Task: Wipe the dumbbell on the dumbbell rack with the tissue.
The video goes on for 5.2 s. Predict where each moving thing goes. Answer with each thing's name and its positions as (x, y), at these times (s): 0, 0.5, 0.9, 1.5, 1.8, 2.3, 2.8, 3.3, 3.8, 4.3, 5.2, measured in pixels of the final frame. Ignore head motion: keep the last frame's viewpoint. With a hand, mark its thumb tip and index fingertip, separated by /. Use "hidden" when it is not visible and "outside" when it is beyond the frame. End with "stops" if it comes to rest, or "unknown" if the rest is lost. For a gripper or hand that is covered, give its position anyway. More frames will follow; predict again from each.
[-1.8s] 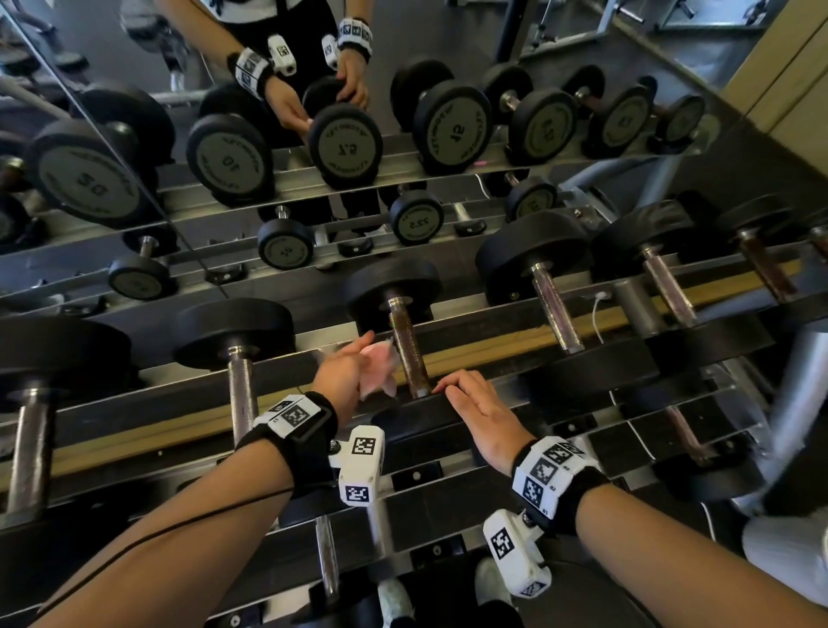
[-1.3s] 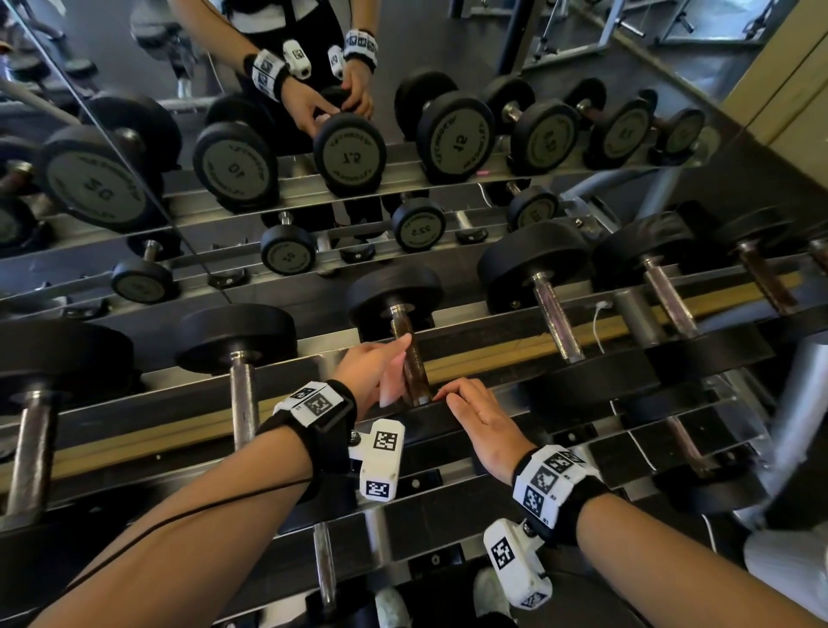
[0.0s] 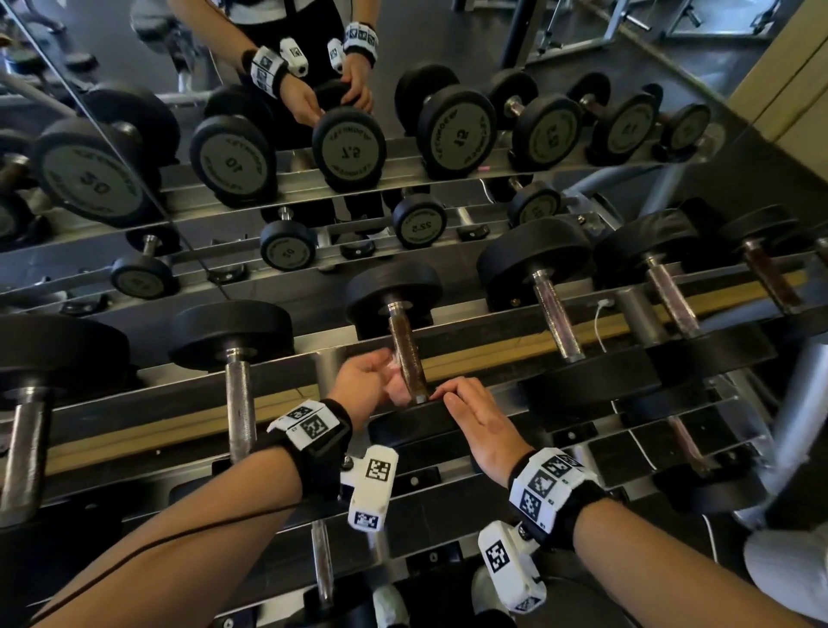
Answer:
pink and white tissue: (396, 381) (396, 384) (394, 360) (392, 349) (389, 381) (393, 376) (395, 367) (480, 336) (641, 274) (668, 255) (621, 259)
left hand: (390, 371)/(399, 356) (392, 376)/(405, 365) (386, 354)/(393, 335) (387, 340)/(398, 329) (381, 373)/(396, 359) (382, 372)/(401, 355) (383, 349)/(397, 338) (473, 326)/(467, 297) (575, 304)/(546, 248) (635, 240)/(635, 243) (618, 241)/(598, 176)
right hand: (448, 397)/(433, 404) (447, 396)/(434, 404) (447, 398)/(434, 404) (447, 397)/(434, 403) (447, 397)/(434, 405) (448, 396)/(434, 404) (447, 359)/(435, 356) (502, 307)/(502, 312) (661, 238)/(679, 233) (691, 197)/(701, 195) (659, 165)/(645, 150)

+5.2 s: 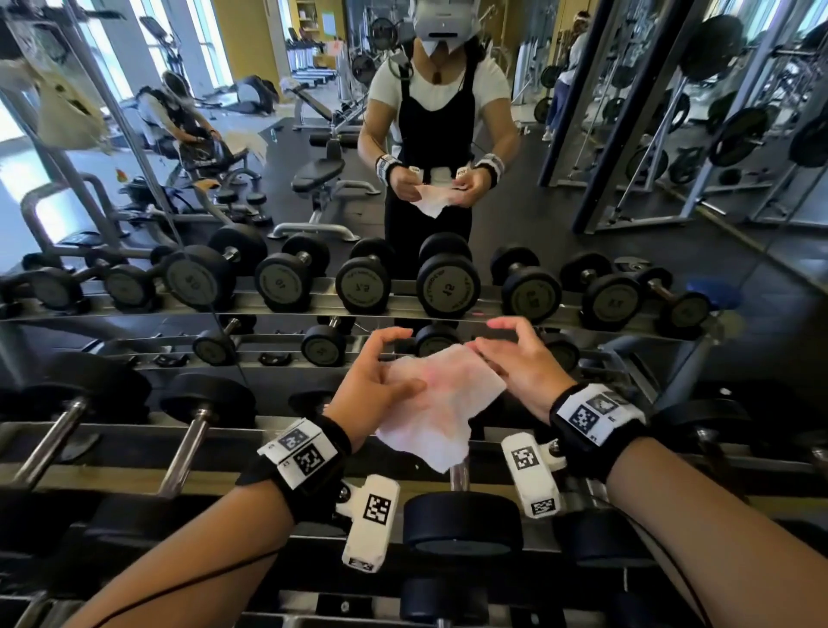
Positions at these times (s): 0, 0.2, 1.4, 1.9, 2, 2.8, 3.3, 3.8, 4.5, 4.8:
pink and white tissue: (437, 404) (431, 406) (421, 391) (420, 412) (419, 418) (402, 453) (456, 407) (459, 432) (461, 453) (464, 427)
left hand: (424, 389)/(414, 340) (416, 384)/(416, 339) (404, 386)/(403, 372) (412, 407)/(410, 391) (412, 412)/(408, 410) (396, 439)/(406, 435) (434, 408)/(466, 395) (453, 450)/(472, 441) (449, 465)/(476, 463) (457, 434)/(477, 429)
right hand: (475, 341)/(485, 328) (458, 372)/(461, 370) (449, 353)/(451, 360) (433, 404)/(430, 387) (434, 406)/(434, 399) (483, 490)/(478, 491) (492, 489)/(481, 492) stops

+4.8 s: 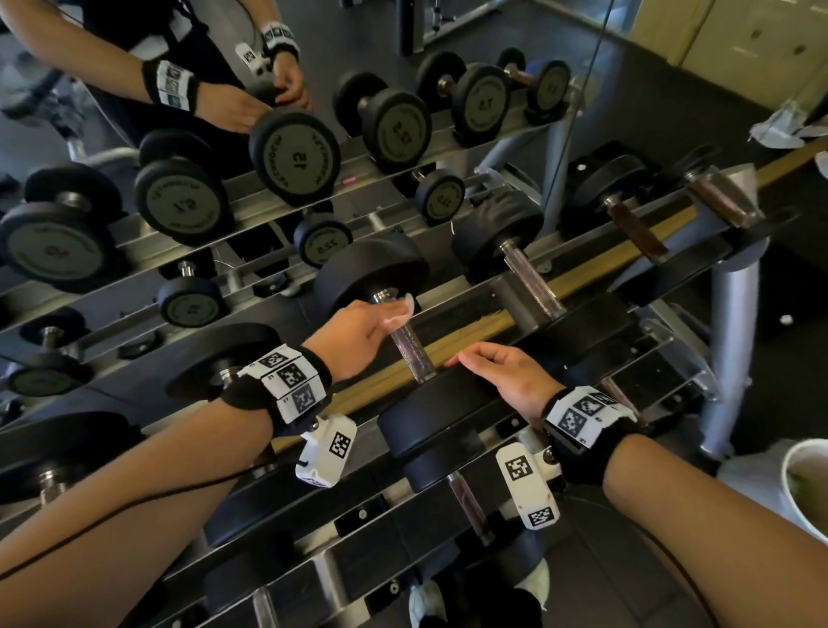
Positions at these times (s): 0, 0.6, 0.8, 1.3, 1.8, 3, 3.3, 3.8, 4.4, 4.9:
pink and white tissue: (400, 309) (403, 315) (413, 346) (360, 314) (389, 340) (401, 337) (385, 355) (402, 374) (406, 366) (382, 351)
left hand: (396, 321)/(414, 304) (398, 327)/(417, 311) (409, 367)/(435, 348) (363, 316)/(373, 303) (394, 359)/(410, 338) (406, 363)/(419, 342) (385, 348)/(400, 347) (405, 382)/(423, 390) (406, 382)/(421, 391) (344, 334)/(353, 319)
right hand: (460, 354)/(447, 362) (460, 354)/(451, 367) (462, 353)/(456, 367) (459, 348)/(463, 352) (446, 360)/(456, 354) stops

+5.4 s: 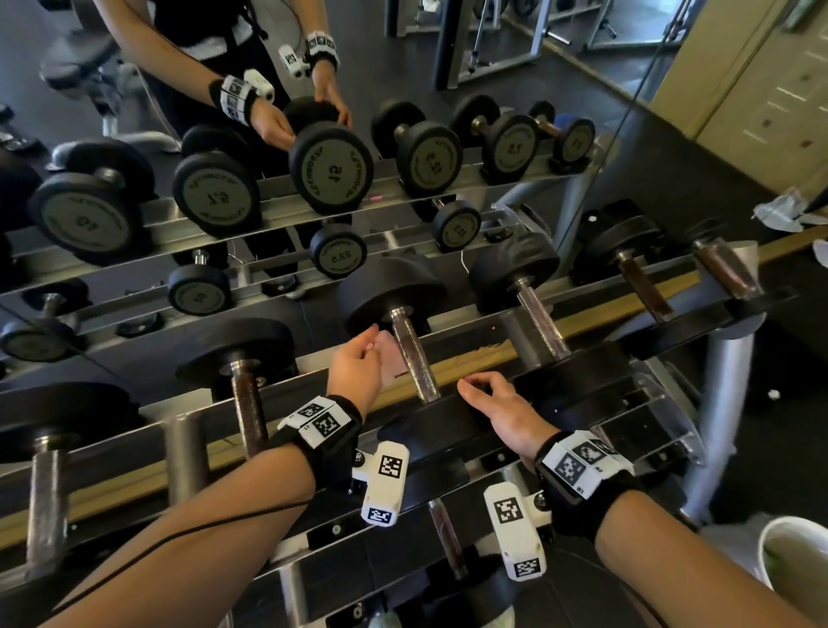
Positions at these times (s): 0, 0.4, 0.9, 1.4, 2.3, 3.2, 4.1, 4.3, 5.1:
pink and white tissue: (388, 356) (404, 380) (400, 369) (398, 354) (434, 369) (432, 339) (437, 366) (449, 338) (446, 368)
left hand: (374, 348)/(374, 326) (404, 373)/(419, 360) (405, 360)/(420, 348) (397, 351)/(408, 332) (418, 357)/(426, 318) (466, 402)/(431, 369) (456, 404)/(440, 384) (457, 406)/(446, 392) (453, 412)/(441, 397)
right hand: (458, 384)/(462, 382) (459, 385)/(463, 382) (458, 385)/(461, 385) (457, 385)/(463, 388) (444, 361)/(442, 327) (438, 330)/(421, 318) (447, 380)/(426, 380) (444, 337)/(430, 341) (441, 362)/(425, 368)

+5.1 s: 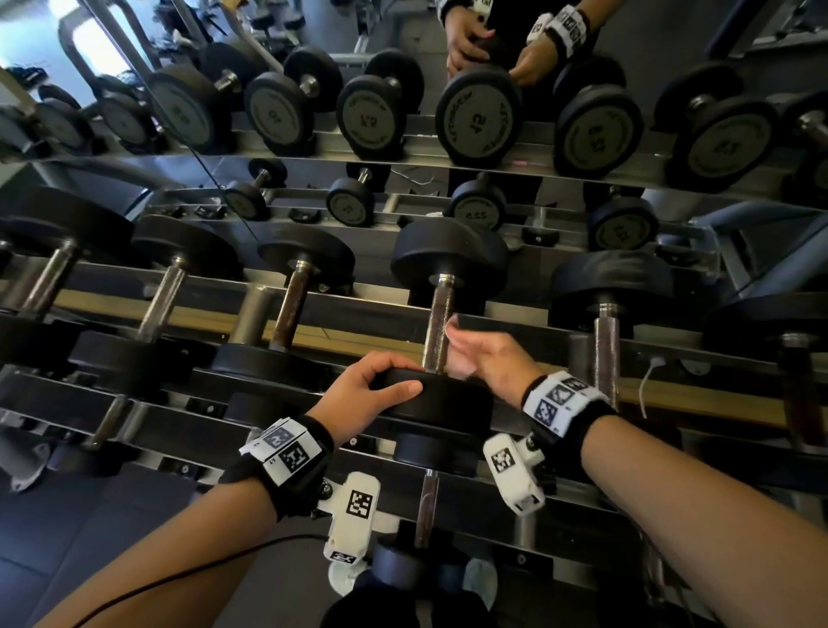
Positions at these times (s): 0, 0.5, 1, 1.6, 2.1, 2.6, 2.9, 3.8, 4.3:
pink and white tissue: (457, 352) (458, 339) (461, 332) (463, 347) (463, 328) (457, 317) (451, 346) (463, 373) (448, 537)
left hand: (416, 389)/(421, 372) (416, 388)/(422, 370) (417, 387)/(423, 370) (416, 387)/(423, 370) (415, 386)/(422, 369) (419, 383)/(422, 371) (418, 381)/(422, 376) (352, 438)/(360, 400) (349, 528)/(356, 511)
right hand: (451, 343)/(440, 343) (455, 327)/(443, 314) (462, 330)/(449, 311) (460, 340)/(443, 326) (461, 323)/(443, 311) (443, 303)/(435, 309) (435, 352)/(422, 350) (475, 374)/(450, 368) (453, 539)/(452, 521)

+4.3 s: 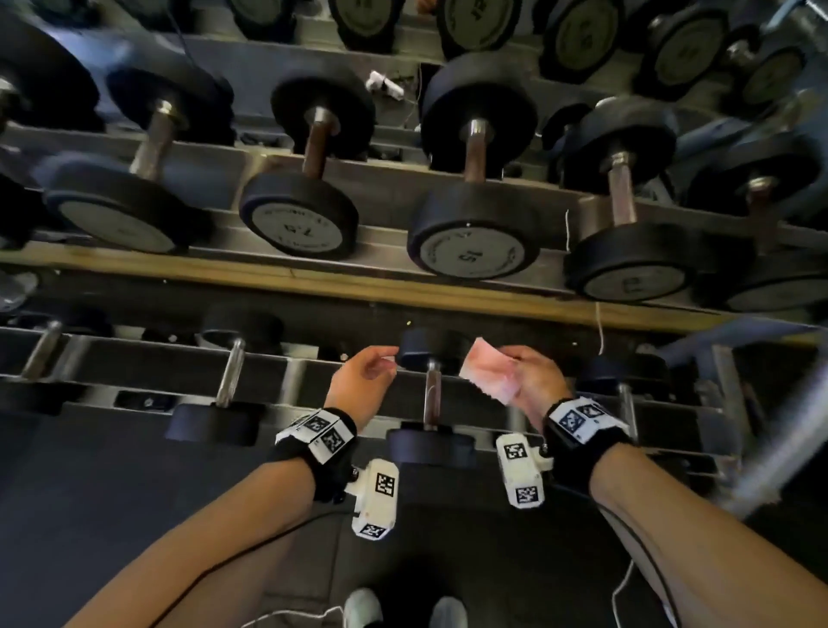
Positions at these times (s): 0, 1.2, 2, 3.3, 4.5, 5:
pink and white tissue: (490, 370) (444, 395) (434, 403) (448, 409) stops
left hand: (394, 374)/(401, 356) (422, 432)/(414, 437) stops
right hand: (496, 370)/(493, 356) (439, 395)/(433, 402) (441, 417)/(427, 410) (441, 412)/(433, 410) (452, 402)/(440, 393) (450, 404)/(438, 398)

